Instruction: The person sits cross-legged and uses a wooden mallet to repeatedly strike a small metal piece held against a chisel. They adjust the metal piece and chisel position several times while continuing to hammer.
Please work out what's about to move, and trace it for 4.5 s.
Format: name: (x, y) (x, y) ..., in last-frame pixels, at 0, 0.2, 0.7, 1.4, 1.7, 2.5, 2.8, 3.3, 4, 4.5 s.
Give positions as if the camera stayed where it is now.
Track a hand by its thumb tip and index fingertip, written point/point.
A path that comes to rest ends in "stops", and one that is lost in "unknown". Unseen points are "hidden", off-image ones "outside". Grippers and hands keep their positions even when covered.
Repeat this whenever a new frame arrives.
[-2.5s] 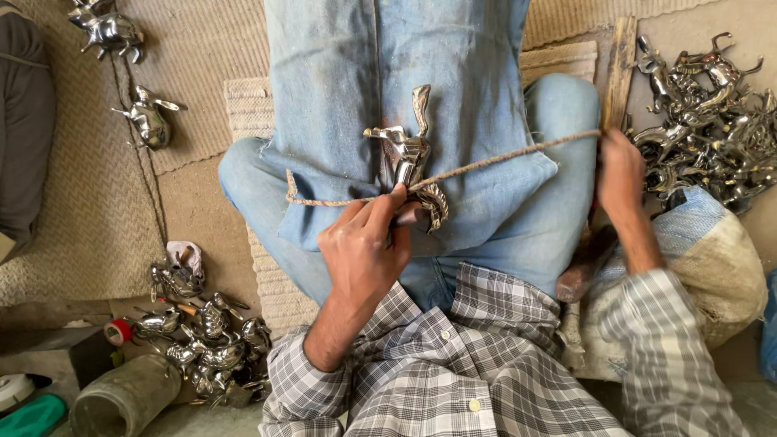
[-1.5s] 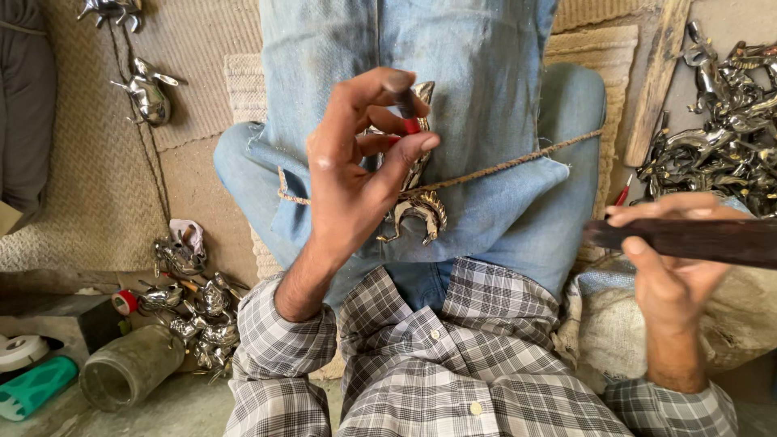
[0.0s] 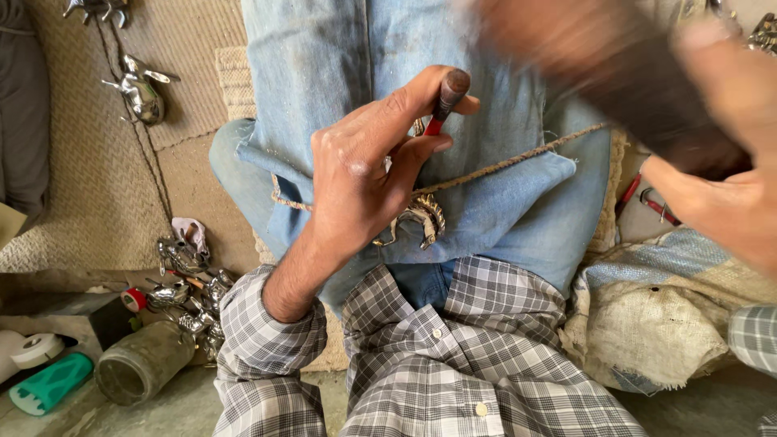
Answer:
dark wooden mallet: (619, 70) (633, 77) (734, 86) (637, 131) (608, 139) (688, 184) (594, 183) (653, 118) (557, 91) (534, 122)
chisel with red band: (442, 109) (435, 115) (447, 127) (478, 133) (497, 139) (505, 173) (505, 182) (432, 122) (409, 140) (399, 150)
left hand: (440, 131)/(447, 69) (430, 137)/(431, 84) (434, 144)/(451, 105) (444, 141)/(491, 110) (459, 155)/(514, 110) (465, 169)/(538, 149) (438, 160)/(532, 155) (438, 139)/(435, 86) (419, 142)/(398, 110) (407, 159)/(372, 142)
right hand: (656, 160)/(658, 88) (654, 157)/(655, 106) (681, 159)/(696, 147) (638, 191)/(669, 153) (613, 197)/(683, 141) (595, 225)/(673, 194) (595, 227)/(648, 193) (651, 182)/(750, 119) (700, 147)/(651, 93) (640, 155)/(617, 128)

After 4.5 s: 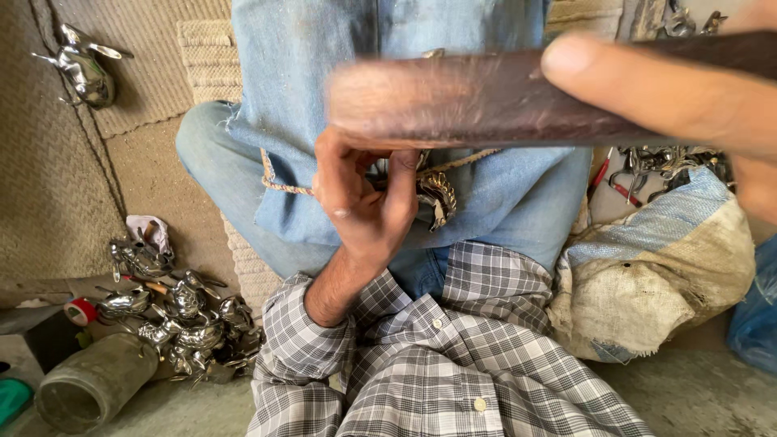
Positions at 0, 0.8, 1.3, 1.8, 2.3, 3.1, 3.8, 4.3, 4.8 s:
dark wooden mallet: (546, 97) (529, 71) (544, 113) (559, 122) (666, 104) (679, 161) (572, 172) (604, 138) (714, 86)
chisel with red band: (405, 129) (387, 146) (408, 142) (431, 138) (455, 134) (491, 131) (503, 158) (436, 105) (437, 104)
left hand: (406, 140)/(372, 122) (407, 150)/(374, 136) (406, 150)/(401, 132) (427, 146)/(439, 117) (429, 147)/(463, 106) (466, 153)/(506, 108) (459, 166)/(526, 132) (442, 135)/(455, 63) (443, 134)/(443, 62)
right hand: (632, 135)/(608, 110) (614, 130)/(621, 158) (666, 136)/(624, 87) (652, 149)/(633, 98) (649, 157)/(642, 126) (607, 182)/(632, 168) (573, 219)/(617, 178) (581, 195)/(641, 138) (629, 158)/(657, 126)

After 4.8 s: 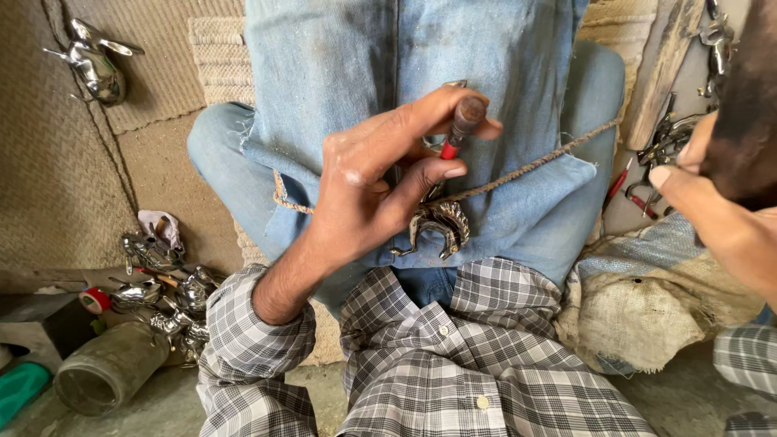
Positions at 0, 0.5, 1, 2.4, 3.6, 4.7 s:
dark wooden mallet: (750, 109) (579, 99) (547, 88) (611, 124) (578, 112) (551, 126)
chisel with red band: (458, 134) (437, 147) (415, 169) (468, 162) (449, 147) (420, 181)
left hand: (462, 161)/(468, 95) (446, 155)/(428, 97) (431, 173)/(398, 141) (453, 179)/(478, 133) (443, 170)/(454, 109) (426, 177)/(410, 149)
right hand: (652, 177)/(684, 145) (640, 139)/(654, 113) (629, 118)/(640, 141) (658, 192)/(664, 139) (650, 173)/(662, 148) (702, 144)/(626, 103)

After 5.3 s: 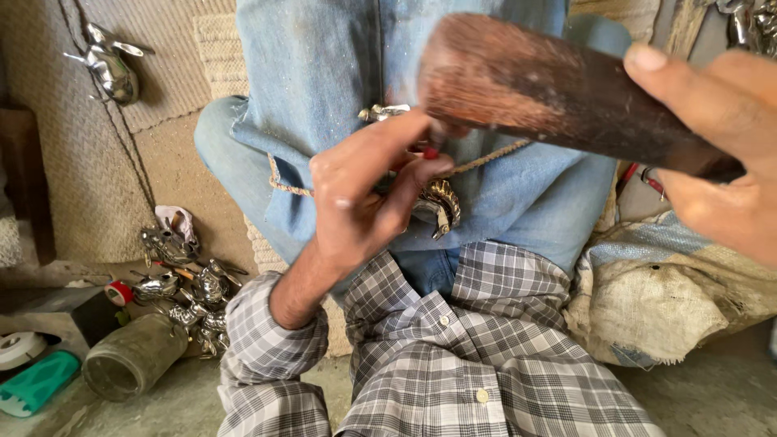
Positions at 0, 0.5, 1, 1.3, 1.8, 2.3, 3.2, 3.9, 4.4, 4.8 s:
dark wooden mallet: (577, 100) (737, 170) (707, 136) (595, 186) (692, 255) (715, 217) outside outside (765, 50) outside
chisel with red band: (433, 143) (473, 145) (499, 158) (505, 178) (451, 92) (481, 104) (489, 113) (451, 87) (460, 91) (475, 105)
metal horse figurine: (435, 192) (435, 192) (435, 192) (435, 192) (435, 192) (415, 165) (431, 184) stops
left hand: (436, 160)/(423, 121) (452, 165)/(486, 117) (452, 166)/(521, 129) (435, 178)/(542, 150) (449, 122)/(475, 57) (469, 141)/(505, 57) (474, 146)/(519, 72) (447, 119)/(450, 43) (472, 115)/(467, 39) (473, 130)/(483, 68)
right hand: (653, 139)/(636, 59) (666, 191)/(677, 192) (622, 204)/(715, 141) (592, 225)/(670, 184) (598, 222)/(728, 208) (608, 218)/(642, 216) (724, 192)/(755, 181) outside (767, 128)/outside outside

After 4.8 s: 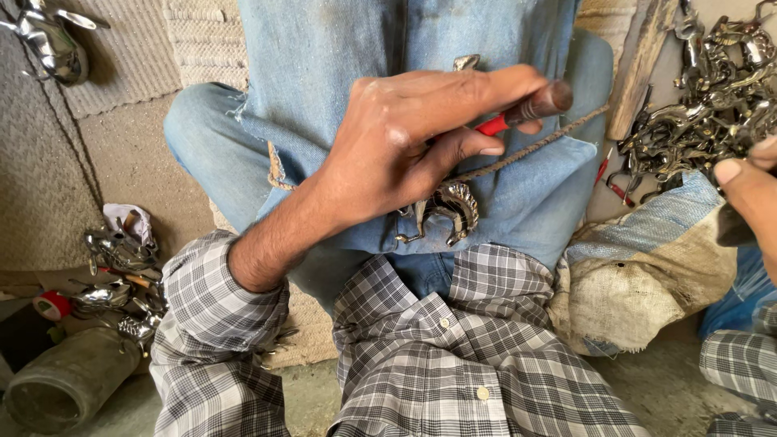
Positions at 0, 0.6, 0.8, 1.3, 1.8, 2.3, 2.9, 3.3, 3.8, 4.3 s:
dark wooden mallet: (743, 222) (720, 142) (692, 197) (717, 237) (629, 242) (695, 270) (695, 231) (682, 162) (754, 186) (730, 111)
chisel with red band: (512, 117) (530, 145) (535, 161) (544, 183) (527, 207) (546, 139) (527, 153) (525, 166) (514, 138) (497, 132)
left hand: (503, 140)/(532, 81) (506, 158)/(551, 115) (466, 154)/(558, 132) (487, 146)/(575, 153) (487, 193)/(580, 203) (511, 148)/(583, 121) (495, 170)/(552, 133) (474, 154)/(548, 137) (492, 161)/(522, 106) (488, 155)/(509, 96)
right hand: (725, 177)/(738, 178) (671, 211)/(684, 214) (662, 210)/(681, 216) (649, 206)/(719, 206) (598, 227)/(686, 235) (585, 226)/(696, 204) (631, 226)/(681, 213) (691, 237)/(699, 236) (695, 204)/(707, 207) (706, 204)/(718, 207)

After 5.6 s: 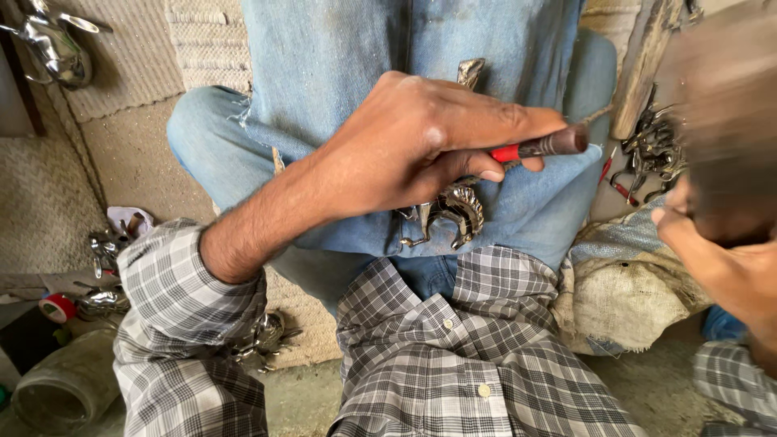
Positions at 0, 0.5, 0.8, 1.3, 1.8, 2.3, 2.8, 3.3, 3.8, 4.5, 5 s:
dark wooden mallet: (728, 127) (724, 250) (624, 237) (661, 177) (719, 234) (624, 132) (647, 106) (723, 123) (723, 155) (710, 252) (641, 225)
chisel with red band: (528, 148) (529, 199) (523, 220) (518, 140) (520, 152) (504, 135) (498, 128) (508, 137) (517, 154) (523, 205) (527, 156)
left hand: (501, 169)/(555, 115) (475, 183)/(572, 181) (472, 194)/(565, 211) (501, 174)/(554, 105) (501, 175)/(550, 124) (491, 167)/(524, 93) (498, 160)/(517, 84) (493, 169)/(532, 98) (496, 175)/(545, 114) (465, 192)/(566, 181) (484, 163)/(591, 137)
right hand: (658, 212)/(676, 217) (642, 239)/(685, 227) (633, 240)/(688, 240) (619, 224)/(710, 188) (669, 221)/(699, 218) (674, 182)/(666, 155) (654, 180)/(705, 119) (673, 186)/(693, 193) (645, 205)/(667, 217) (621, 233)/(666, 220) (589, 237)/(665, 218)

